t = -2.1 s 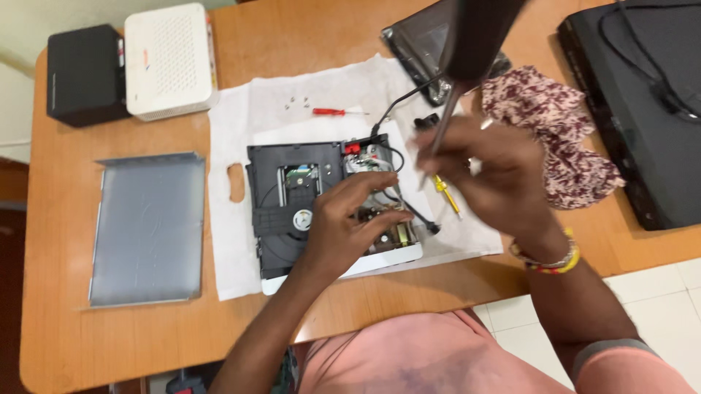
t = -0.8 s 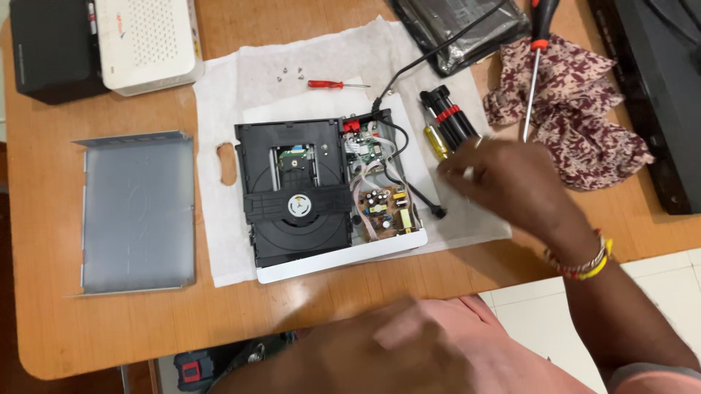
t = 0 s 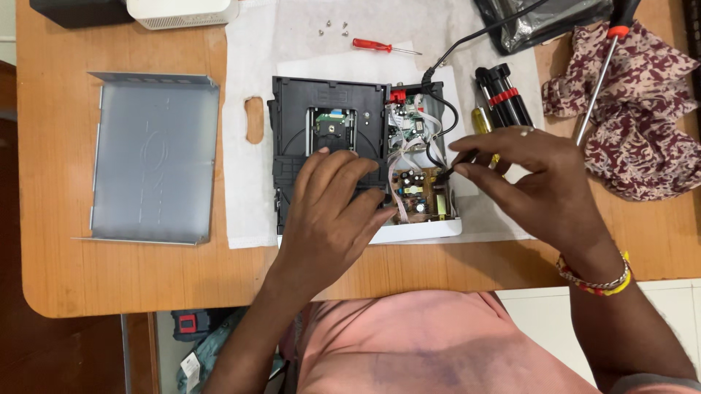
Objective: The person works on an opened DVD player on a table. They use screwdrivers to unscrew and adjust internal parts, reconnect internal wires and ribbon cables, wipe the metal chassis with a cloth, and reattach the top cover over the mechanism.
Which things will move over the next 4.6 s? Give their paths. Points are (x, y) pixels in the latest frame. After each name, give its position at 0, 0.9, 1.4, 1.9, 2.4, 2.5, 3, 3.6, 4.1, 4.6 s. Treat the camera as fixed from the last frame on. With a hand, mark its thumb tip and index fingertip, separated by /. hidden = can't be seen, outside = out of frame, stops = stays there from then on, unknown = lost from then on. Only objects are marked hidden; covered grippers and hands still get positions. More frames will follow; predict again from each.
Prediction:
black power lead with connector: (433, 161) (420, 164) (454, 184) (462, 196) (459, 193) (469, 172) (425, 153) (431, 139) (432, 121) (418, 161)
left hand: (390, 214)/(374, 198) (388, 205)/(382, 189) (425, 170)/(424, 170) (441, 170)/(435, 172) (438, 162)/(430, 168) (436, 160)/(428, 166) (409, 128)/(417, 125) (371, 206)/(378, 204) (379, 222)/(383, 208) (379, 209)/(382, 193)
right hand: (464, 171)/(460, 148) (471, 142)/(470, 118) (459, 184)/(463, 170) (451, 182)/(459, 173) (458, 179)/(457, 166) (480, 170)/(464, 145) (442, 183)/(431, 166) (420, 173)/(410, 156) (411, 160)/(402, 146) (461, 132)/(449, 124)

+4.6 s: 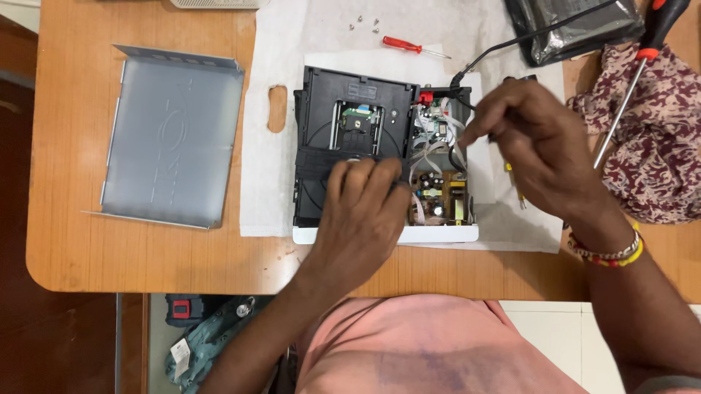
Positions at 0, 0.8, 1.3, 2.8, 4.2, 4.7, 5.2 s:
black power lead with connector: (455, 156) (473, 137) (473, 137) (473, 137) (473, 137) hidden hidden
black disc drive mechanism: (355, 148) (355, 148) (351, 152) (341, 148) (425, 148) (465, 149) (488, 151)
left hand: (400, 203)/(405, 188) (324, 157)/(291, 128) (316, 148)/(296, 159) (302, 126)/(302, 125) (444, 166)/(410, 146) (398, 169)/(396, 158) (414, 176)/(412, 151)
right hand: (495, 132)/(485, 122) (405, 190)/(406, 156) (392, 191)/(400, 156) (418, 232)/(395, 226) (455, 181)/(459, 136) (500, 181)/(513, 143) (523, 160)/(541, 146)

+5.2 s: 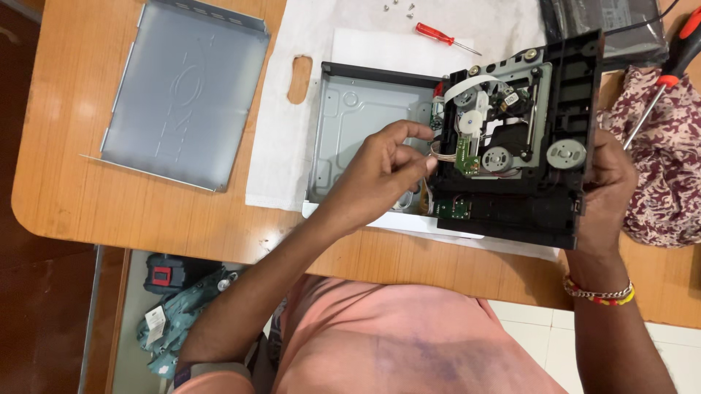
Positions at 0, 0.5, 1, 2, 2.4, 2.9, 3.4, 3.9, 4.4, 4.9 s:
grey ribbon cable with white connector: (425, 188) (425, 188) (418, 176) (422, 170) (425, 162) (432, 153) (427, 148) (427, 152) (433, 161) (439, 184)
left hand: (430, 166)/(430, 141) (432, 171)/(428, 139) (398, 194)/(399, 192) (403, 193)/(405, 186) (415, 173)/(424, 159) (433, 159)/(438, 138) (427, 152)/(429, 134) (431, 157)/(431, 144) (435, 167)/(433, 160) (447, 202)/(435, 175)
right hand: (544, 164)/(564, 152) (573, 181)/(559, 143) (583, 175)/(556, 159) (569, 170)/(543, 148) (567, 168)/(544, 147) (566, 175)/(545, 151) (568, 164)/(544, 141) (566, 164)/(541, 139) (571, 163)/(545, 140) (571, 162)/(548, 145)

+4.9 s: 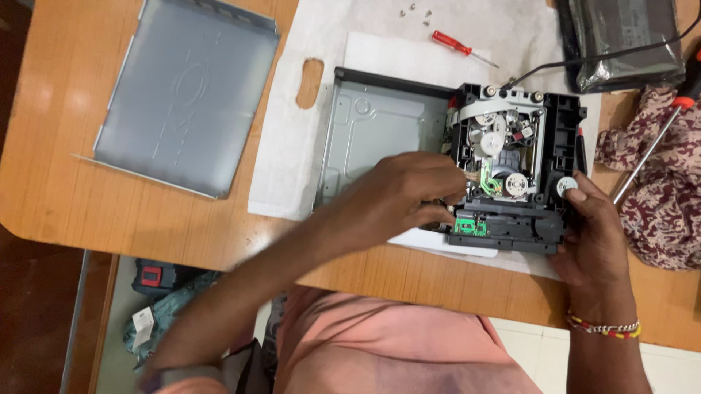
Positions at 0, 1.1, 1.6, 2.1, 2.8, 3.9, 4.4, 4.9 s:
black disc drive mechanism: (515, 170) (531, 166) (538, 159) (536, 158) (537, 160) (532, 167) stops
left hand: (455, 227)/(445, 199) (455, 220)/(452, 203) (447, 208)/(453, 204) (449, 207)/(443, 204) (449, 205)/(441, 204) (453, 207)/(456, 205) (446, 220)/(461, 206) (445, 216)/(454, 204)
right hand: (574, 191)/(551, 172) (583, 192)/(562, 179) (594, 182)/(573, 184) (589, 184)/(569, 177) (593, 190)/(568, 177) (587, 194)/(561, 171) (584, 193)/(557, 172) (582, 190)/(557, 168)

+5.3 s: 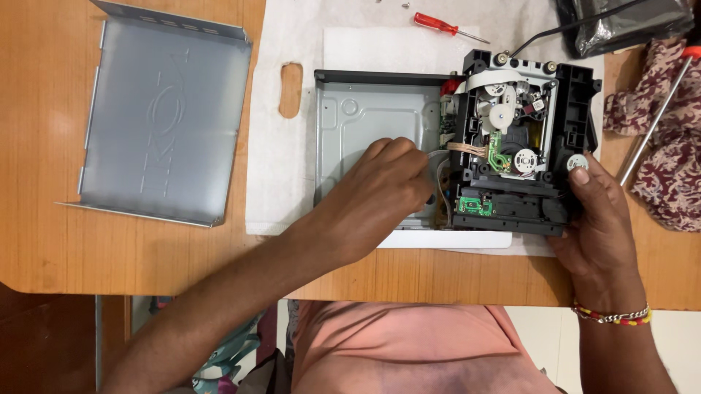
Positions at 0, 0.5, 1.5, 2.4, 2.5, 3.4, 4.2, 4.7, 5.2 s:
black disc drive mechanism: (520, 144) (516, 143) (513, 143) (508, 143) (508, 143) (504, 144) stops
grey ribbon cable with white connector: (436, 160) (433, 158) (436, 160) (426, 168) (426, 167) (425, 165) (423, 175) stops
left hand: (407, 202)/(410, 205) (397, 206)/(399, 214) (383, 189)/(388, 188) (432, 207)/(435, 198) (434, 208)/(436, 198) (435, 209)/(442, 200) (431, 233)/(434, 206) (436, 227)/(436, 206) (423, 215)/(436, 206)
right hand: (579, 167)/(554, 152) (572, 169)/(549, 153) (570, 170)/(545, 154) (565, 168)/(541, 160) (565, 169)/(539, 159) (560, 167)/(536, 159) (561, 168)/(537, 152) (557, 169)/(535, 154) (555, 169)/(535, 158)

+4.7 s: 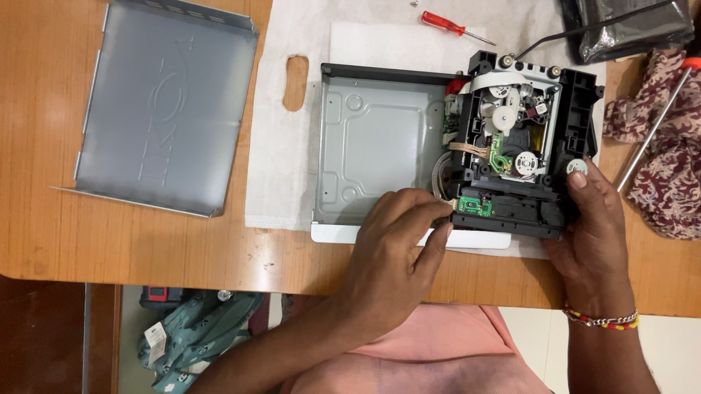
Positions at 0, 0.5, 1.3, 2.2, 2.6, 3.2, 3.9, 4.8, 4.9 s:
left hand: (447, 228)/(449, 207) (434, 215)/(448, 207) (434, 207)/(440, 198) (444, 204)/(440, 201) (445, 202)/(441, 201) (447, 204)/(442, 204) (446, 200)/(439, 202) (441, 203)/(435, 207) (440, 203)/(433, 207)
right hand: (575, 173)/(551, 157) (573, 173)/(551, 161) (571, 174)/(550, 153) (572, 172)/(549, 151) (587, 166)/(551, 154) (589, 167)/(548, 151) (588, 167)/(546, 151) stops

